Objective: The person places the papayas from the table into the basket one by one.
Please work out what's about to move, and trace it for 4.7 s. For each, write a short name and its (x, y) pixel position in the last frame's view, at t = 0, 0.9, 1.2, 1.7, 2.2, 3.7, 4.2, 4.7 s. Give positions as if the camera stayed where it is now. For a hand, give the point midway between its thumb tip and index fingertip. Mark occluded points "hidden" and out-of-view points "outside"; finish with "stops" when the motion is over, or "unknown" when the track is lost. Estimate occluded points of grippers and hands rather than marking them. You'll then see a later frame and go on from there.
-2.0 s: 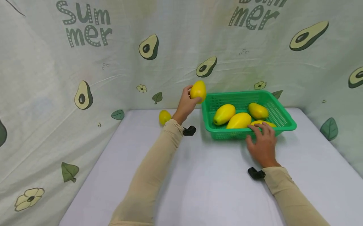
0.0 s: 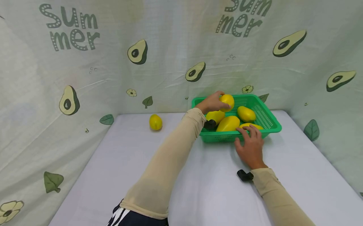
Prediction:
yellow papaya: (226, 103) (231, 103) (234, 108) (230, 113) stops
left hand: (230, 100) (234, 98) (235, 98) (227, 101) (214, 102) (162, 110) (153, 113) (152, 115)

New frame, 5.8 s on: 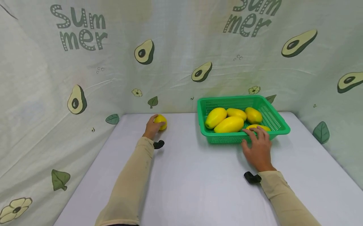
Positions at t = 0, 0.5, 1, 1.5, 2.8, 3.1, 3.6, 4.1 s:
yellow papaya: (161, 122) (160, 122) (161, 120) (163, 117) (172, 113) (174, 110) (178, 106) (187, 105)
left hand: (161, 119) (159, 118) (159, 115) (160, 114) (171, 110) (173, 108) (177, 103) (185, 103)

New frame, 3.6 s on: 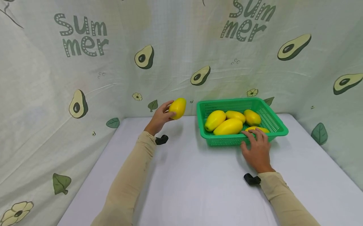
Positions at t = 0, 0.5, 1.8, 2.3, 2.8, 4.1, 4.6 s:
yellow papaya: (178, 109) (186, 108) (203, 108) (208, 110) (211, 113) (213, 127) (213, 127)
left hand: (176, 106) (184, 106) (205, 105) (211, 108) (214, 110) (206, 114) (195, 117)

